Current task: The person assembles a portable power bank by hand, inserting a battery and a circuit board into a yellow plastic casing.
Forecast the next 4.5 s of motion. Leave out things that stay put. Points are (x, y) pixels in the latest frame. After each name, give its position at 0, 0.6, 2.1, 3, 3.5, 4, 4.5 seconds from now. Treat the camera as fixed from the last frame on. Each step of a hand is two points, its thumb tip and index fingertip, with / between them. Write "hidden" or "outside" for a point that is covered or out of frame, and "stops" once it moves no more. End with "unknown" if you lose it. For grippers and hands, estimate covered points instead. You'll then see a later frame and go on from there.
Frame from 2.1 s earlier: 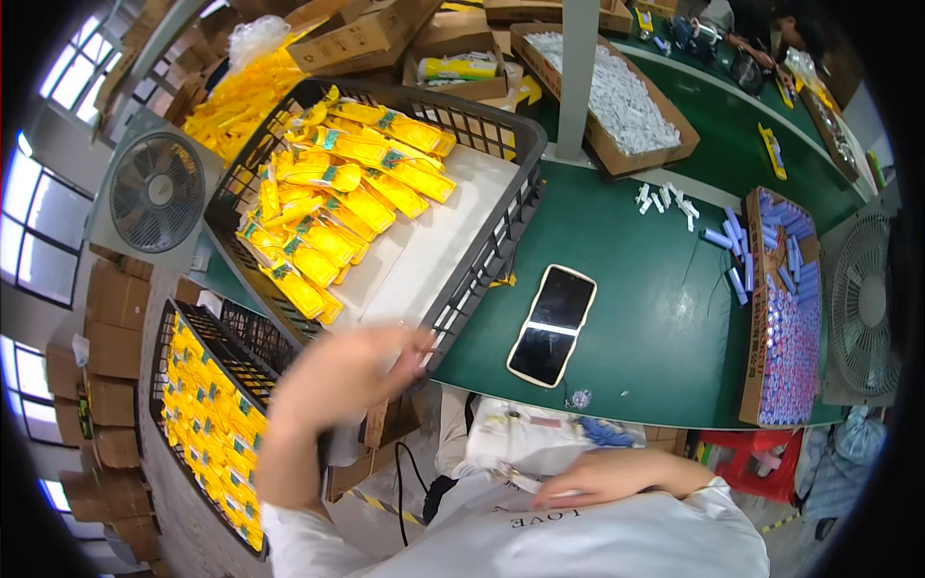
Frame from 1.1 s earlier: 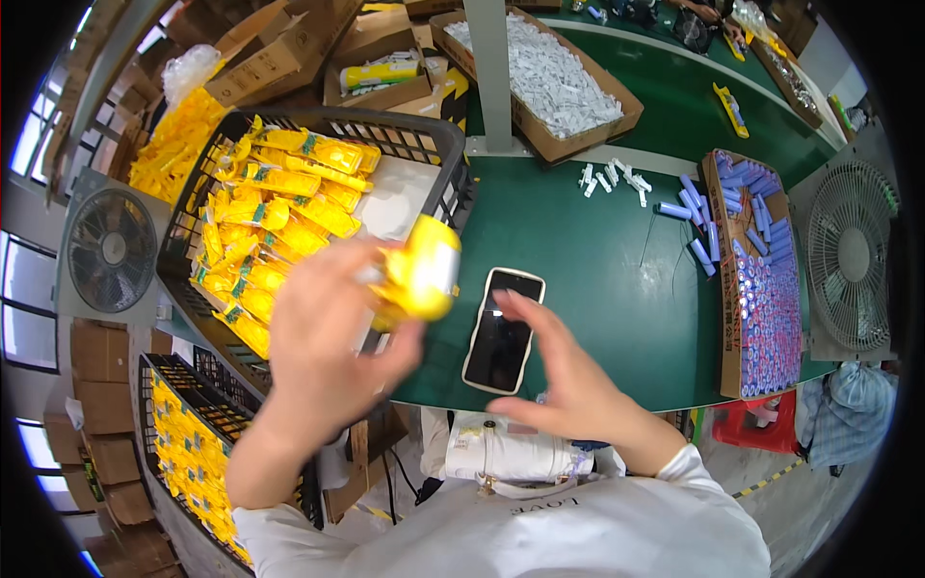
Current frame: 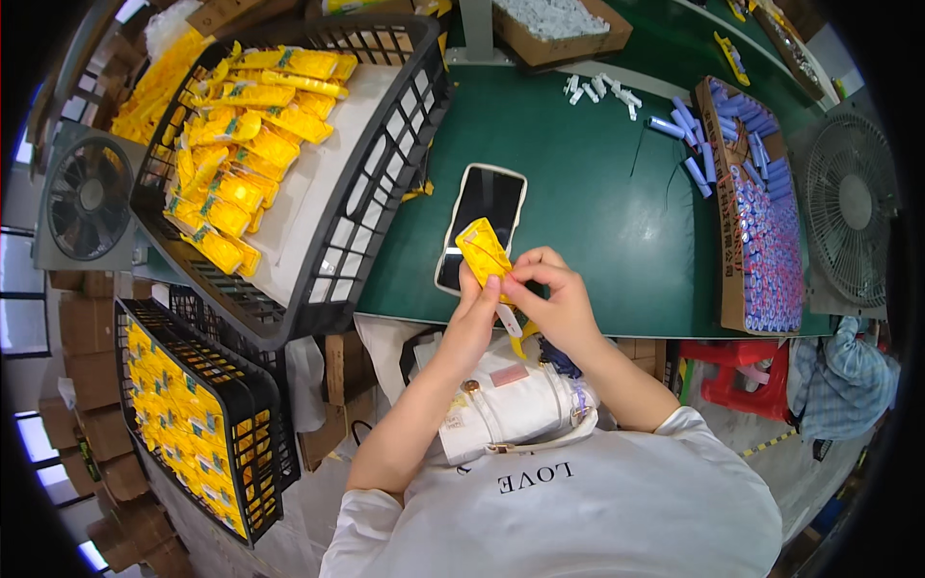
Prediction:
yellow plastic casing with circuit board: (491, 270) (502, 313) (474, 286) (475, 284) (471, 274) (463, 271) (479, 273)
left hand: (488, 272)/(478, 244) (475, 276)/(514, 273) (461, 294)/(477, 279) (478, 297)/(500, 288) (457, 309)/(460, 268) (470, 309)/(467, 271) (492, 311)/(469, 271)
right hand: (505, 292)/(510, 282) (509, 318)/(515, 319) (500, 343)/(506, 342) (502, 324)/(511, 322) (496, 328)/(492, 306) (500, 323)/(510, 315) (507, 326)/(518, 317)

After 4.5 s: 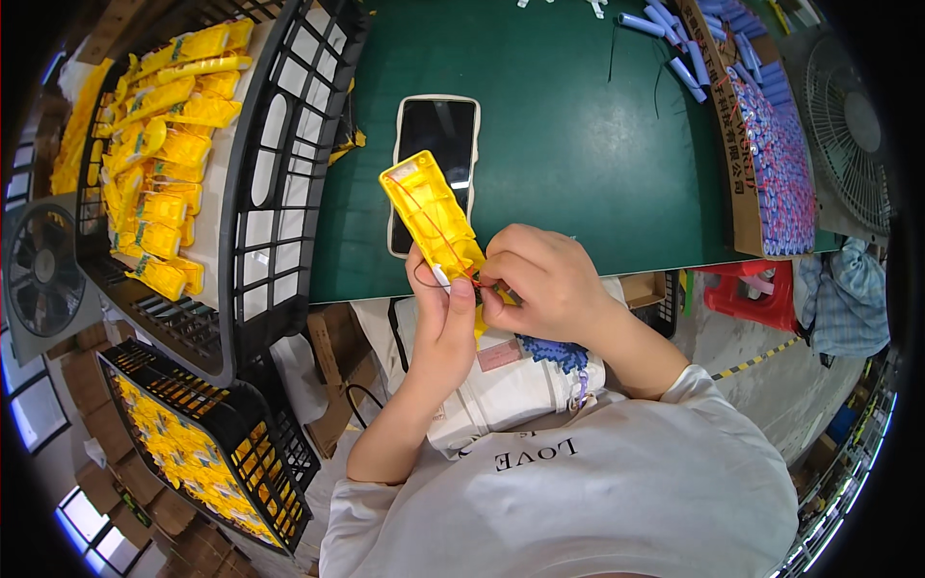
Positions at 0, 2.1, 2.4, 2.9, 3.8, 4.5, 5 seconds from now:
yellow plastic casing with circuit board: (441, 231) (423, 244) (438, 260) (432, 254) (456, 236) (465, 237) (475, 239)
blue cylindrical battery with wires: (687, 78) (687, 78) (687, 78) (652, 81) (478, 250) (489, 246) (488, 249)
left hand: (465, 276)/(430, 228) (459, 270)/(447, 241) (468, 286)/(459, 254) (461, 281)/(447, 246) (481, 278)/(454, 241) (487, 282)/(462, 241) (499, 288)/(465, 245)
right hand: (489, 288)/(500, 278) (487, 296)/(489, 286) (671, 108)/(672, 102) (653, 91)/(655, 67) (487, 251)/(480, 212) (492, 243)/(490, 207) (490, 245)/(495, 215)

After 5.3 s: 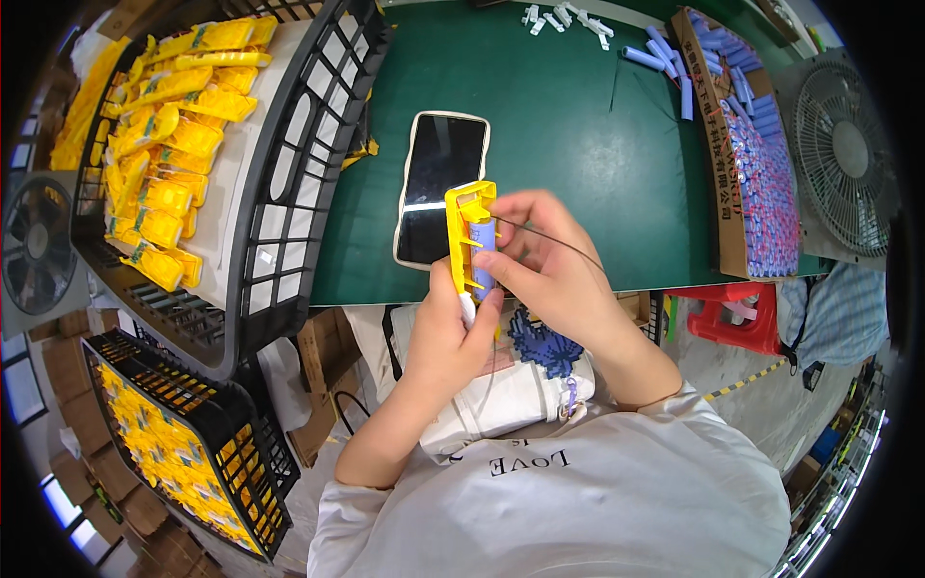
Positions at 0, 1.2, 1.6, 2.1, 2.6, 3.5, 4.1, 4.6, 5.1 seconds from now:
yellow plastic casing with circuit board: (471, 253) (475, 284) (477, 282) (480, 281) (481, 277) (536, 275) outside outside outside
blue cylindrical battery with wires: (484, 256) (477, 278) (482, 285) (485, 280) (488, 281) (574, 267) outside outside outside
small white plastic clip: hidden (557, 49) (552, 205) (487, 234) (483, 229) (602, 248) hidden hidden hidden
left hand: (498, 295)/(474, 260) (479, 294)/(478, 266) (490, 298)/(484, 271) (500, 294)/(489, 276) (501, 289)/(486, 271) (424, 211)/(455, 205) (379, 345)/(384, 339) (370, 406)/(375, 403) (367, 374)/(372, 371)
right hand: (492, 253)/(501, 209) (574, 56)/(579, 50) (552, 228)/(569, 208) (515, 243)/(510, 225) (508, 223)/(520, 214) (598, 243)/(585, 232) outside outside outside

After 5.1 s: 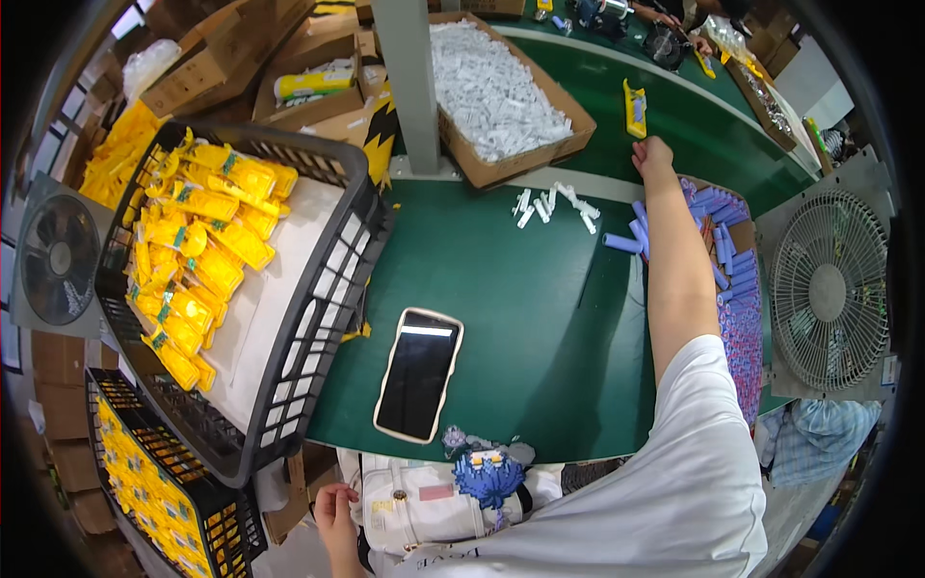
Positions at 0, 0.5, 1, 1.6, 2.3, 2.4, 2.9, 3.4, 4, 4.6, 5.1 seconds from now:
yellow plastic casing with circuit board: (215, 266) (215, 266) (218, 247) (206, 426) (420, 458) (423, 454) (403, 449) (401, 451) (413, 457) (403, 405) (437, 419)
blue cylindrical battery with wires: (623, 243) (623, 243) (623, 243) (623, 243) (623, 243) (623, 243) (623, 243) (623, 243) (624, 242) (504, 379) (466, 436)
left hand: (342, 487)/(347, 486) (245, 416)/(243, 412) (237, 260)/(234, 279) (166, 451)/(157, 429) (412, 475)/(426, 429) (410, 470)/(428, 429) (373, 432)/(411, 416) (425, 464)/(420, 441) (428, 469)/(422, 442) (431, 438)/(409, 411) (455, 454)/(434, 422)
right hand: (645, 140)/(644, 136) (634, 148)/(641, 121) (550, 432)/(547, 428) (415, 477)/(391, 469) (436, 491)/(441, 474) (434, 488)/(441, 477) (423, 490)/(434, 488) (431, 486)/(438, 483) (635, 262)/(636, 253) (504, 384)/(508, 344) (466, 446)/(474, 415)

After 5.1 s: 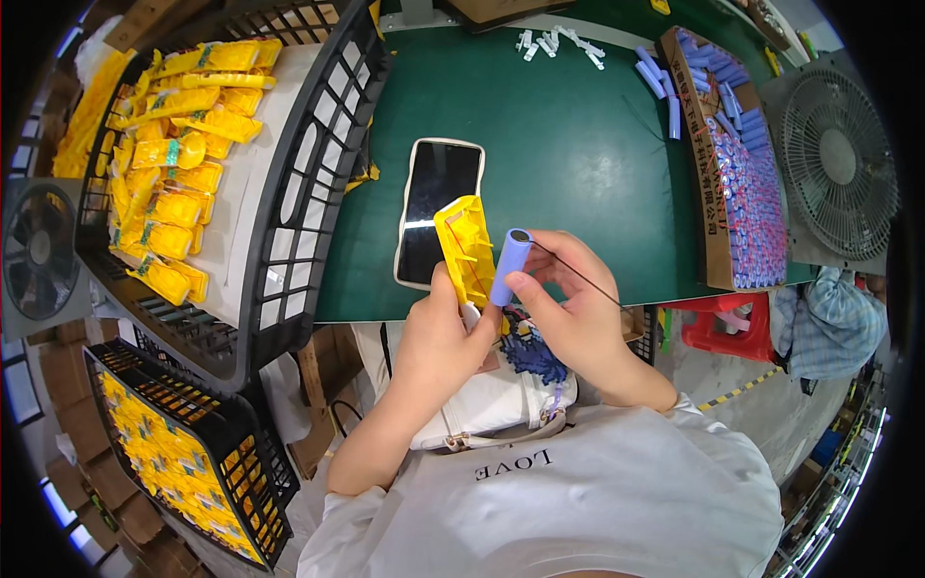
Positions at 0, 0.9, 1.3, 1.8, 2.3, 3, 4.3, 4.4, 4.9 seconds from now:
yellow plastic casing with circuit board: (468, 263) (477, 262) (474, 260) (476, 265) (468, 264) (488, 273) (423, 265) (424, 263) (430, 276)
blue cylindrical battery with wires: (510, 267) (491, 271) (495, 269) (491, 277) (487, 275) (500, 282) (395, 243) (396, 250) (423, 269)
small white plastic clip: hidden hidden hidden hidden hidden hidden (571, 59) (576, 74) (581, 193)
left hand: (495, 305)/(464, 271) (500, 310)/(470, 276) (496, 307)/(468, 274) (496, 312)/(469, 279) (493, 312)/(463, 275) (505, 320)/(484, 276) (432, 270)/(427, 239) (436, 272)/(426, 238) (442, 280)/(427, 240)
right hand: (511, 279)/(515, 238) (497, 291)/(501, 244) (498, 286)/(500, 242) (493, 293)/(498, 257) (492, 292)/(496, 256) (505, 265)/(511, 214) (575, 68)/(583, 65) (583, 80)/(589, 77) (592, 189)/(593, 176)

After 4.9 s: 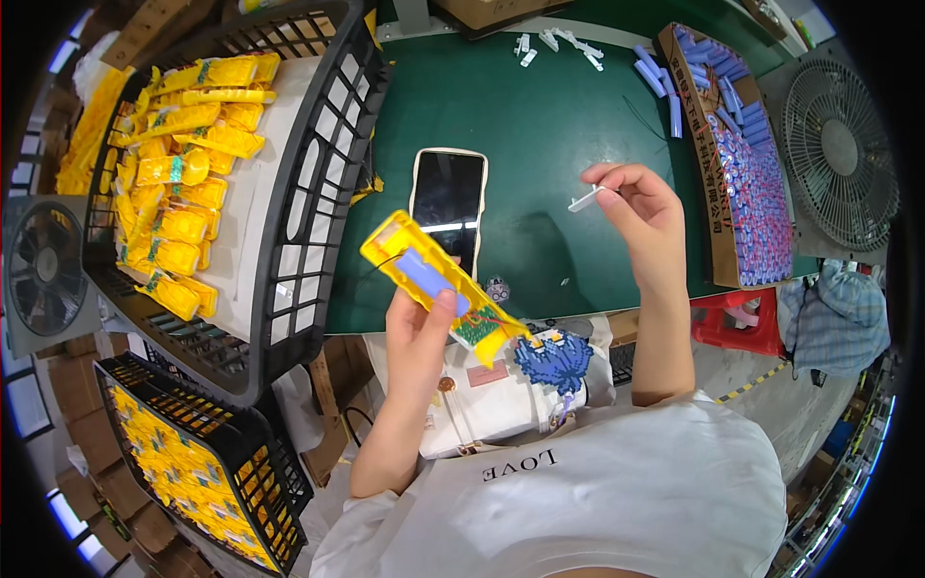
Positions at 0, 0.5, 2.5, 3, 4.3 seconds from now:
yellow plastic casing with circuit board: (438, 286) (475, 285) (483, 355) stops
blue cylindrical battery with wires: (431, 282) (487, 304) (509, 327) (515, 318) (493, 342)
small white plastic clip: (585, 199) (507, 279) (530, 292) (528, 277) hidden
left hand: (450, 291)/(434, 251) (509, 320)/(459, 270) (506, 355)/(503, 331) (513, 351)/(514, 313) (485, 365)/(498, 336)
right hand: (597, 195)/(598, 181) (531, 269)/(537, 251) (538, 286)/(542, 277) (541, 286)/(529, 267) (516, 316)/(505, 314)

